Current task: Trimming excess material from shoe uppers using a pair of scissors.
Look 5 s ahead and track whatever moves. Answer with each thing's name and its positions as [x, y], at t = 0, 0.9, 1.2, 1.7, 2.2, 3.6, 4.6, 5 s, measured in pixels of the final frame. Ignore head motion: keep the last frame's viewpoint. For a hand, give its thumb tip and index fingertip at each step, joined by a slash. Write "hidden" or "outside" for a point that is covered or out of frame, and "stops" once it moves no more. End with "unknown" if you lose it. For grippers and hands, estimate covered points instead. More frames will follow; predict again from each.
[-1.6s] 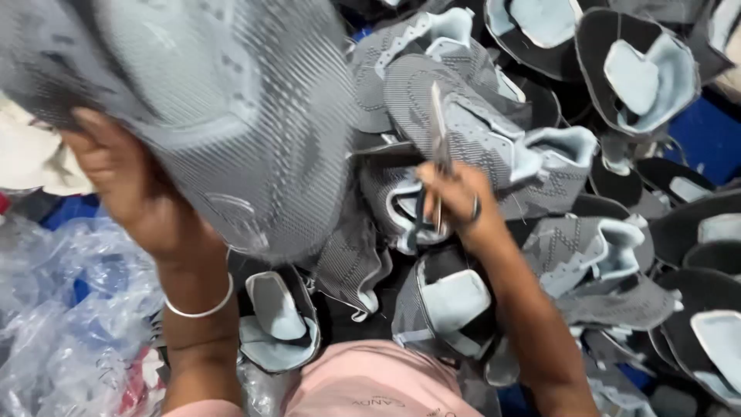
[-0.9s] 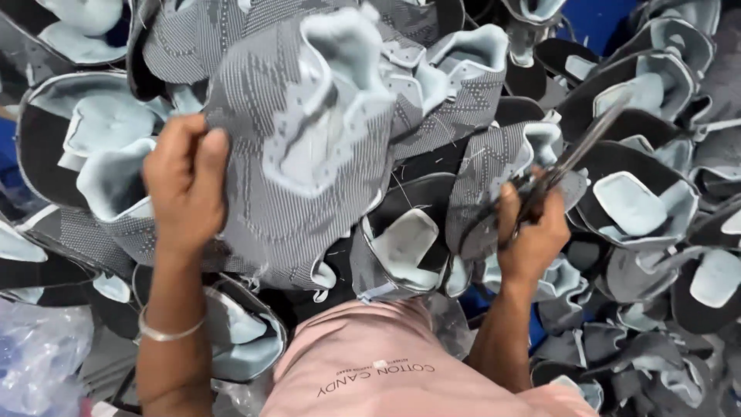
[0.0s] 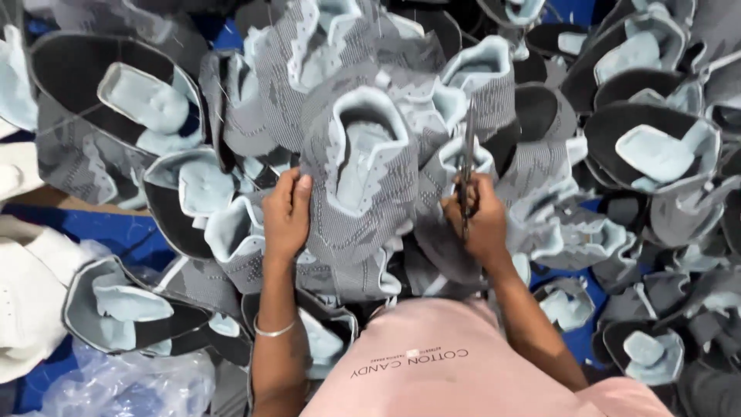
large metal scissors: [467, 176] [488, 167] [463, 180] [447, 234] [427, 240] [427, 223] [429, 229] [432, 230]
grey knit shoe upper: [359, 174] [383, 187] [409, 160] [369, 175] [363, 171] [361, 158] [359, 165] [355, 171]
grey knit shoe upper: [449, 214] [465, 198] [471, 193] stops
left hand: [307, 179]/[305, 171] [341, 206]/[325, 209] [373, 207]/[358, 193] [376, 208]/[372, 180] [372, 199]/[361, 198] [369, 213]/[362, 210] [303, 217]/[306, 214] [361, 250]/[341, 223]
right hand: [447, 200]/[459, 183] [462, 206]/[456, 184] [440, 199]/[436, 185] [461, 266]/[433, 253] [460, 263]/[427, 266] [454, 230]/[430, 249] [440, 249]/[430, 252] [437, 255]/[430, 256]

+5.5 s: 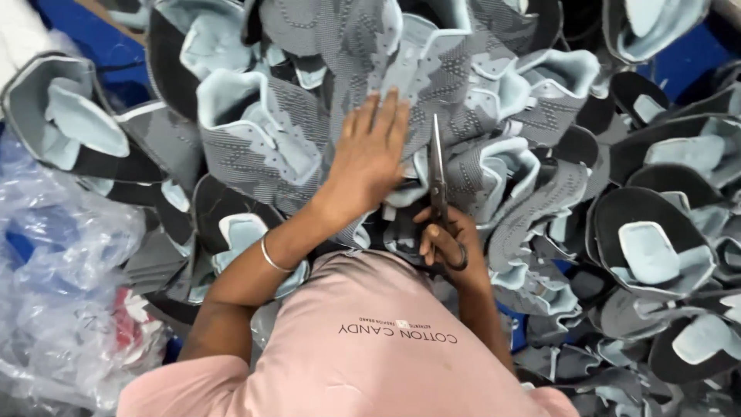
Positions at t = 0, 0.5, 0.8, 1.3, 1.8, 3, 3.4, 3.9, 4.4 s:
large metal scissors: [438, 197] [509, 214] [473, 178] [432, 178] [450, 201] [445, 185] stops
grey knit shoe upper: [405, 75] [339, 65] [167, 61] [418, 118] [431, 111] [418, 111] [411, 121] stops
left hand: [399, 162]/[401, 101] [314, 107]/[309, 91] [138, 122]/[110, 83] [356, 119]/[337, 87] [424, 138]/[422, 102] [421, 105]/[420, 98] [423, 119]/[423, 115] [429, 121]/[419, 110] [425, 113]/[415, 106]
right hand: [431, 225]/[421, 219] [482, 262]/[466, 228] [443, 214]/[441, 196] [421, 214]/[414, 206] [458, 232]/[428, 226] [451, 209]/[423, 206] [463, 206]/[432, 214] [450, 212]/[428, 206] [449, 210]/[427, 209]

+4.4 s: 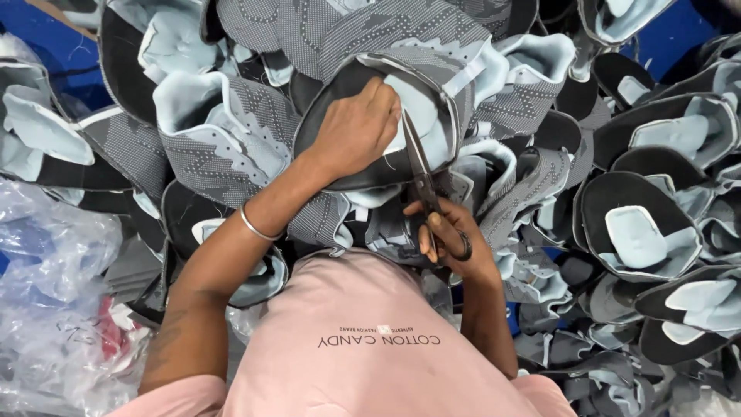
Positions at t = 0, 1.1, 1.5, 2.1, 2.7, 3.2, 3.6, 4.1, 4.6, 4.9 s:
large metal scissors: [424, 185] [418, 191] [423, 198] [423, 202] [413, 188] [417, 185] [420, 178] [408, 182] [429, 190] [443, 215]
grey knit shoe upper: [388, 116] [385, 118] [386, 117] [382, 119] [386, 115] [385, 115] [378, 112] [363, 67] [564, 106] [544, 99]
left hand: [398, 112]/[388, 104] [389, 112]/[381, 104] [387, 116]/[379, 109] [387, 118]/[383, 109] [388, 109]/[379, 101] [363, 96]/[360, 94] [388, 183]/[396, 135] [307, 74]/[276, 32] [410, 118]/[408, 85] [490, 140]/[521, 113]
right hand: [430, 213]/[409, 211] [439, 211]/[408, 220] [443, 217]/[409, 224] [440, 221]/[413, 227] [437, 209]/[400, 215] [436, 212]/[404, 211] [410, 204]/[401, 202] [404, 223]/[398, 211] [420, 213]/[411, 209] [432, 250]/[428, 237]

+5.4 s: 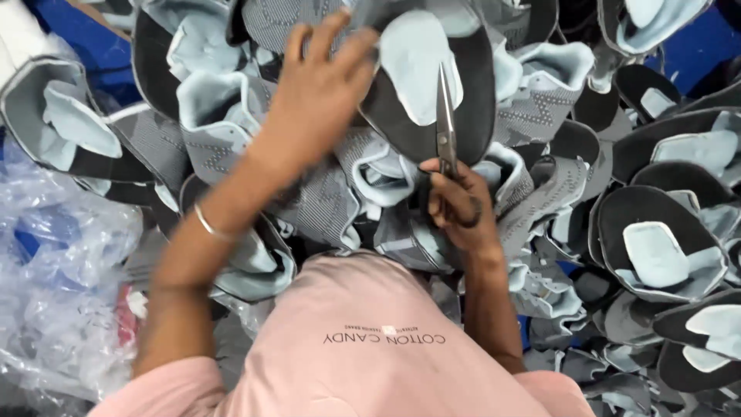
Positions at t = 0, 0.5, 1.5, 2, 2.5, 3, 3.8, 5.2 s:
large metal scissors: [447, 148] [434, 190] [432, 175] [441, 166] [484, 194] [505, 150] hidden [410, 211]
grey knit shoe upper: [423, 75] [404, 73] [410, 72] [412, 64] [423, 55] [426, 126] [469, 110] [445, 105]
left hand: [357, 85]/[364, 64] [400, 119]/[406, 98] [392, 60]/[390, 49] [205, 15]/outside [376, 79]/[387, 60] [374, 97]/[389, 88] [388, 148]/[391, 117] [371, 133]/[369, 128]
right hand: [439, 186]/[421, 174] [443, 226]/[421, 215] [426, 210]/[414, 200] [425, 194]/[420, 182] [453, 232]/[443, 210] [469, 185]/[467, 137] [439, 180]/[451, 139] [442, 257]/[389, 234]

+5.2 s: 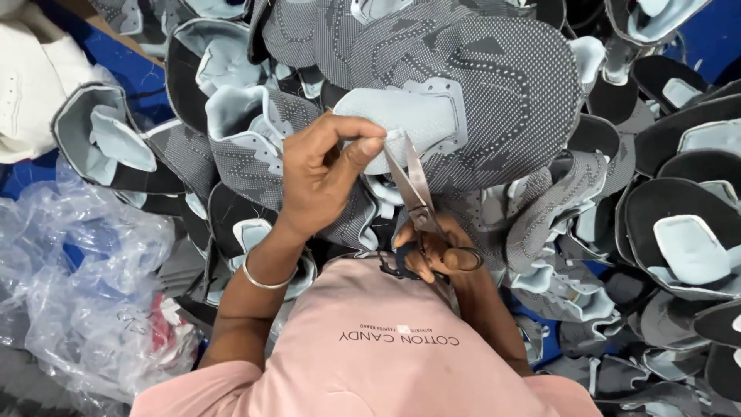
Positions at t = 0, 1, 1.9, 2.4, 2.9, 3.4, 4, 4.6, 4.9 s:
large metal scissors: [421, 215] [414, 212] [560, 184] [534, 159] [539, 159] [533, 145] [453, 221] [423, 211] [414, 203]
grey knit shoe upper: [452, 110] [458, 106] [451, 147] [425, 145] [435, 145] [429, 138] [433, 106] [436, 108] [440, 110]
left hand: [377, 139]/[375, 134] [371, 133]/[359, 131] [342, 145]/[300, 89] [404, 161]/[413, 123] [389, 152]/[400, 135] [385, 152]/[379, 142] [377, 131]/[378, 104] [382, 136]/[378, 95] [371, 135]/[370, 99]
right hand: [454, 261]/[401, 239] [449, 256]/[392, 236] [476, 189]/[506, 157] [443, 191]/[440, 167] [430, 197]/[448, 186] [452, 178]/[471, 149] [461, 276]/[439, 247] [464, 247]/[399, 239] [459, 238]/[391, 230]

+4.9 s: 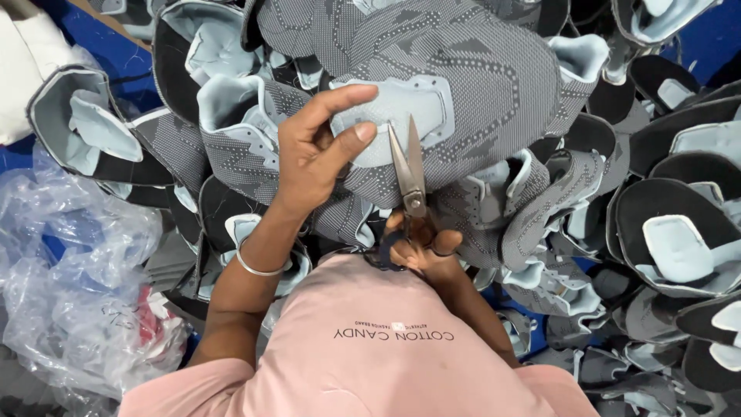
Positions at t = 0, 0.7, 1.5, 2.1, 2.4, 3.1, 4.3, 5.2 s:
large metal scissors: [413, 199] [414, 201] [456, 202] [565, 193] [472, 207] [502, 190] [507, 148] [547, 140]
grey knit shoe upper: [440, 104] [440, 107] [453, 129] [457, 131] [438, 126] [453, 128] [425, 128] [463, 163]
left hand: [368, 131]/[367, 93] [365, 134]/[368, 93] [395, 150]/[379, 85] [379, 133]/[379, 88] [363, 126]/[360, 85] [420, 226]/[407, 149] [360, 155]/[376, 138] [356, 161]/[369, 143]
right hand: [459, 235]/[389, 226] [451, 239]/[393, 223] [440, 218]/[477, 197] [485, 195]/[513, 183] [451, 180]/[448, 164] [465, 175]/[488, 139] [455, 195]/[446, 174] [480, 156]/[479, 144]

